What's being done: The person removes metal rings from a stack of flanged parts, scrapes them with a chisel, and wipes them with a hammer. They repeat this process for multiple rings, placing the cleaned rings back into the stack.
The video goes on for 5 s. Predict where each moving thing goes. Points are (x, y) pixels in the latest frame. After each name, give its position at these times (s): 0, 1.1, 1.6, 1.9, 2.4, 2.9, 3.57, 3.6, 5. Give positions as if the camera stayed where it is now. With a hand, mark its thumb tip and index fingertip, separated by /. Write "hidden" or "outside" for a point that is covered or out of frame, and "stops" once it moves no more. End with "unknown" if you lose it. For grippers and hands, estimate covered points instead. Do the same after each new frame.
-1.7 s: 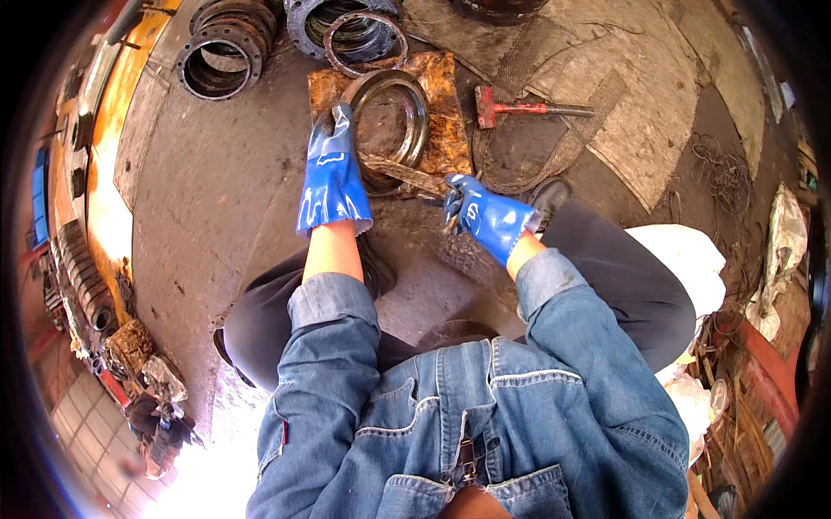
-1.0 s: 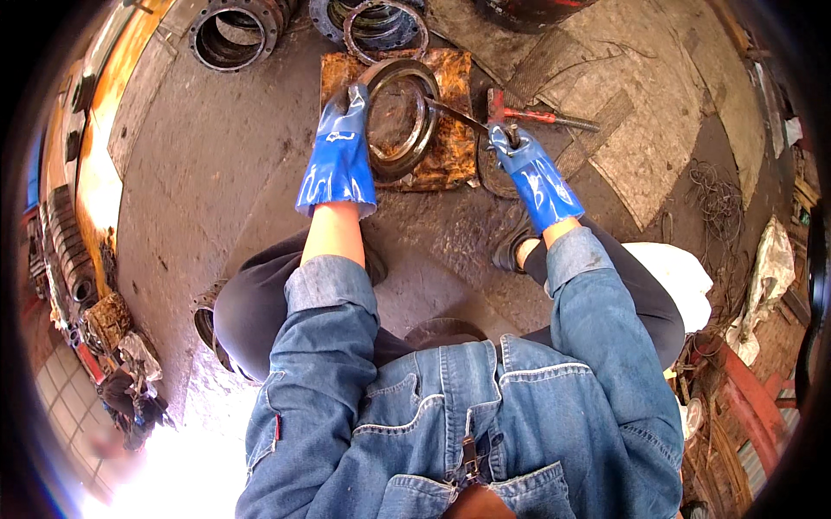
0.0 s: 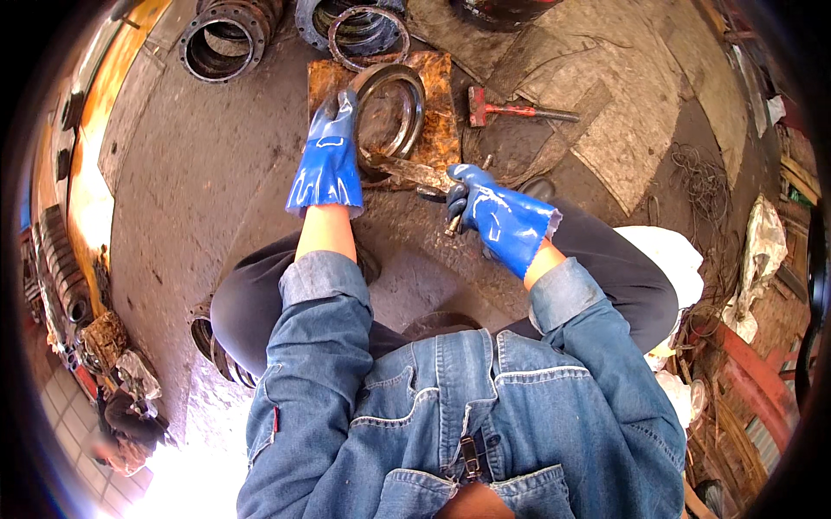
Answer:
thick steel bearing ring: (384, 121) (390, 119) (407, 111) (409, 128) (341, 131) (266, 291) (320, 352) (319, 352) hidden
flat metal scraper with a long bolt: (418, 174) outside (547, 4) (526, 7) (545, 57) (468, 36) (472, 55) (470, 55) (618, 34)
left hand: (348, 92)/(346, 93) (384, 91)/(367, 86) (415, 99)/(386, 89) (419, 128)/(398, 120) (347, 142)/(336, 125) (272, 300)/(262, 298) (324, 367)/(316, 356) (323, 368)/(314, 356) (330, 64)/(328, 51)
right hand: (451, 166)/(457, 176) outside (586, 33)/(581, 51) (603, 85)/(580, 77) (585, 81)/(561, 79) (583, 85)/(561, 85) (559, 85)/(540, 88) (557, 85)/(538, 88) (685, 94)/(645, 81)

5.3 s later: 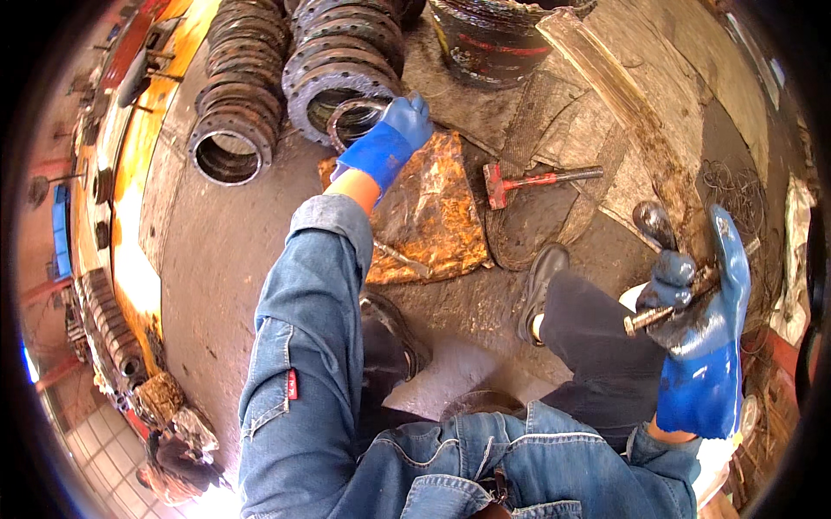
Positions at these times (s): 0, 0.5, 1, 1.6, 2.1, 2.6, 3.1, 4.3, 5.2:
thin greasy metal ring: (362, 127) (328, 145) (313, 155) (277, 166) (274, 152) (273, 158) (291, 175) (387, 321) (335, 232)
flat metal scraper with a long bolt: (632, 123) (611, 147) (437, 282) (350, 317) (370, 316) (377, 268) (397, 210) (433, 264) (564, 17)
left hand: (420, 132)/(419, 119) (368, 147)/(362, 143) (269, 189)/(265, 177) (240, 236)/(242, 223) (255, 219)/(258, 211) (258, 214)/(259, 208) (264, 223)/(263, 207) (315, 323)/(329, 313) (316, 273)/(303, 249)
right hand: (715, 223)/(675, 206) (700, 237)/(661, 222) (517, 283)/(498, 274) (424, 300)/(428, 302) (392, 363)/(395, 315) (419, 327)/(417, 283) (469, 296)/(441, 228) (552, 292)/(498, 281) (592, 31)/(562, 28)

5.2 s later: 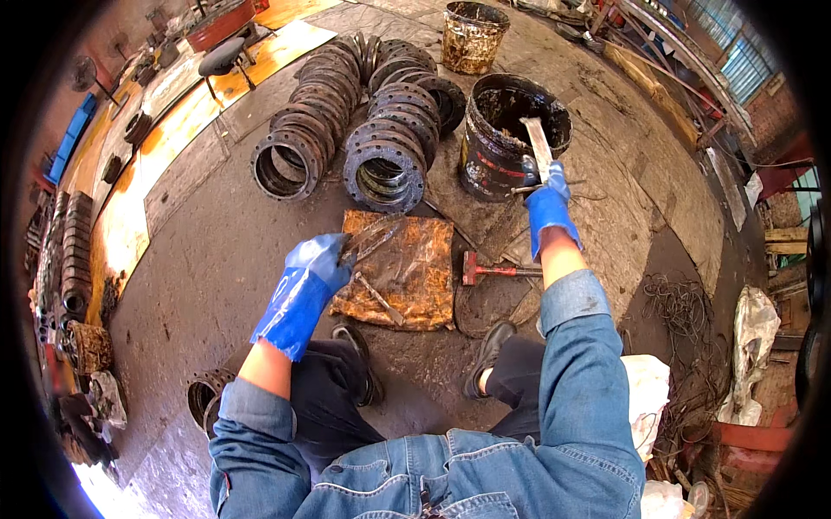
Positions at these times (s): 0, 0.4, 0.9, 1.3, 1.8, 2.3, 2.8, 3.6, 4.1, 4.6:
thin greasy metal ring: (369, 239) (368, 257) (377, 247) (367, 259) (359, 275) (368, 234) (354, 209) (325, 166) (305, 172) (321, 175)
flat metal scraper with a long bolt: (540, 151) (550, 174) (412, 248) (397, 268) (422, 257) (468, 228) (460, 236) (416, 256) (442, 244) (515, 129)
left hand: (351, 255)/(345, 239) (356, 249)/(350, 235) (352, 226)/(355, 218) (352, 246)/(357, 227) (361, 244)/(361, 236) (337, 202)/(344, 196) (308, 192)/(316, 182) (271, 174)/(272, 196) (294, 170)/(288, 153) (311, 169)/(306, 153)
right hand: (554, 161)/(538, 158) (575, 187)/(561, 182) (464, 275)/(451, 255) (461, 315)/(431, 276) (459, 278)/(450, 264) (511, 241)/(501, 240) (514, 240)/(500, 259) (460, 258)/(451, 262) (484, 264)/(445, 279) (514, 135)/(525, 141)

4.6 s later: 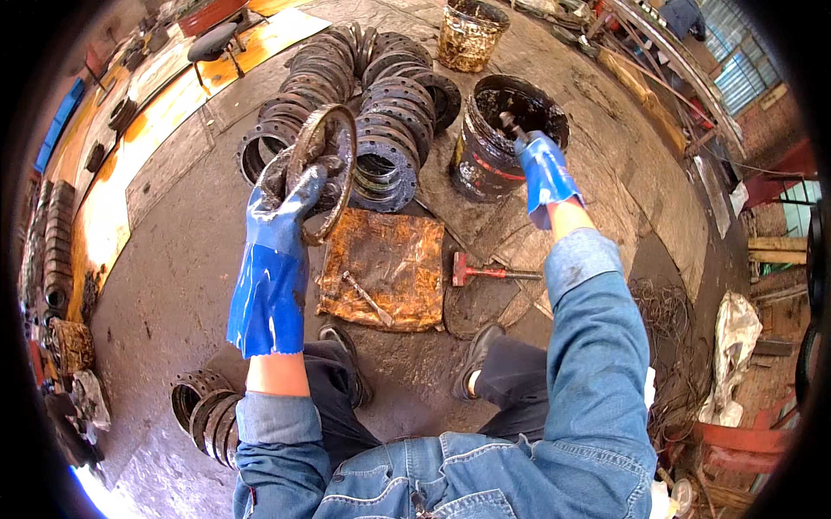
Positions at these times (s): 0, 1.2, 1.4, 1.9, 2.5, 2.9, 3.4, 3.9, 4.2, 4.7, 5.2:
thin greasy metal ring: (323, 174) (356, 183) (400, 193) (468, 195) (409, 199) (375, 220) (383, 228) (372, 209) (371, 217) (373, 225) (365, 213)
flat metal scraper with a long bolt: (517, 132) (494, 197) (462, 210) (471, 208) (456, 237) (457, 246) (443, 241) (478, 234) (472, 229) (465, 228) (474, 243)
left hand: (313, 168)/(308, 150) (328, 177)/(333, 155) (381, 193)/(382, 162) (342, 202)/(368, 155) (404, 172)/(393, 159) (353, 194)/(353, 186) (363, 201)/(364, 193) (343, 191)/(342, 176) (343, 186)/(341, 178) (346, 190)/(349, 187) (326, 182)/(334, 178)
right hand: (516, 139)/(526, 145) (535, 217)/(516, 220) (511, 234)/(497, 237) (519, 230)/(503, 230) (487, 264)/(488, 264) (484, 282)/(486, 255) (490, 267)/(473, 259) (522, 241)/(504, 246) (504, 259)/(499, 240) (507, 235)/(495, 224) (521, 256)/(511, 256)

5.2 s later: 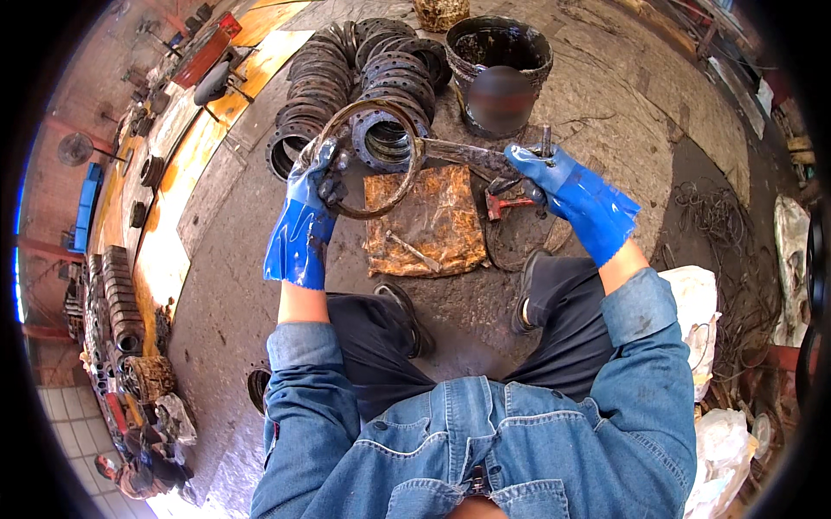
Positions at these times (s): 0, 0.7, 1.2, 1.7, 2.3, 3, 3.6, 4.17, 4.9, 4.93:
thin greasy metal ring: (366, 158) (348, 134) (332, 130) (360, 142) (331, 149) (328, 141) (371, 142) (424, 157) (389, 145) (388, 143)
flat metal scraper with a long bolt: (467, 157) (444, 174) (425, 201) (425, 124) (444, 145) (453, 147) (462, 149) (439, 144) (448, 164) (442, 168)
left hand: (325, 143)/(333, 139) (313, 135)/(318, 124) (289, 140)/(294, 132) (328, 138)/(328, 129) (316, 139)/(312, 131) (308, 138)/(310, 127) (316, 139)/(331, 124) (373, 154)/(380, 155) (363, 156)/(365, 153) (363, 154)/(365, 151)
right hand: (514, 156)/(510, 162) (483, 167)/(479, 169) (466, 199)/(437, 220) (488, 154)/(484, 161) (491, 151)/(473, 157) (548, 112)/(555, 107) (509, 142)/(499, 152) (493, 148)/(488, 161) (497, 162)/(499, 171) (496, 164)/(498, 172)

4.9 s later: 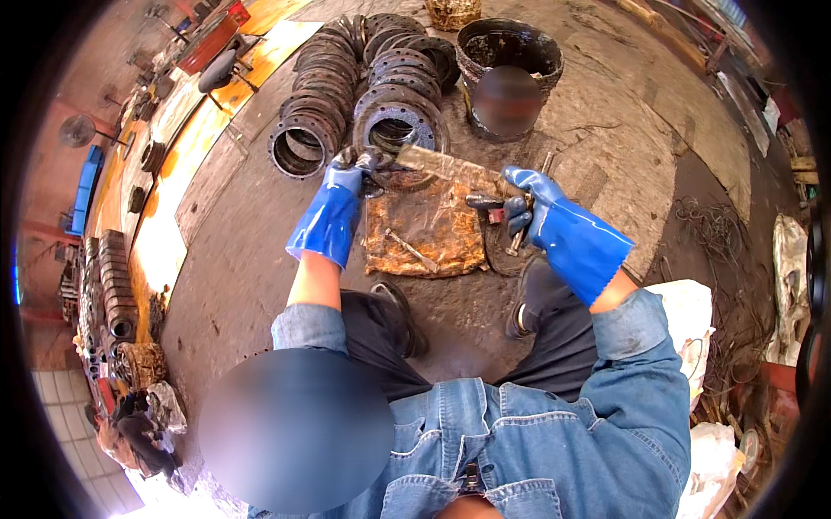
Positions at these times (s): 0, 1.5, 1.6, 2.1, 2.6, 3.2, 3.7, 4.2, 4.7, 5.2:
thin greasy metal ring: (401, 140) (382, 136) (385, 138) (390, 162) (396, 181) (406, 213) (412, 227) (403, 167) (415, 166) (412, 163)
flat metal scraper with a long bolt: (454, 170) (455, 172) (457, 167) (462, 165) (468, 175) (469, 180) (442, 186) (406, 187) (446, 143) (466, 129)
left hand: (375, 150)/(378, 147) (358, 148)/(357, 142) (361, 151)/(360, 144) (354, 161)/(358, 154) (350, 170)/(359, 161) (361, 186)/(373, 182) (377, 196)/(385, 196) (379, 172)/(380, 162) (392, 174)/(395, 168) (388, 185)/(389, 173)
right hand: (509, 170)/(510, 178) (484, 217)/(479, 182) (489, 212)/(483, 181) (504, 209)/(496, 189) (506, 197)/(508, 206) (526, 214)/(510, 195) (517, 212)/(482, 193) (466, 239)/(452, 216) (478, 207)/(469, 163) (496, 151)/(486, 152)

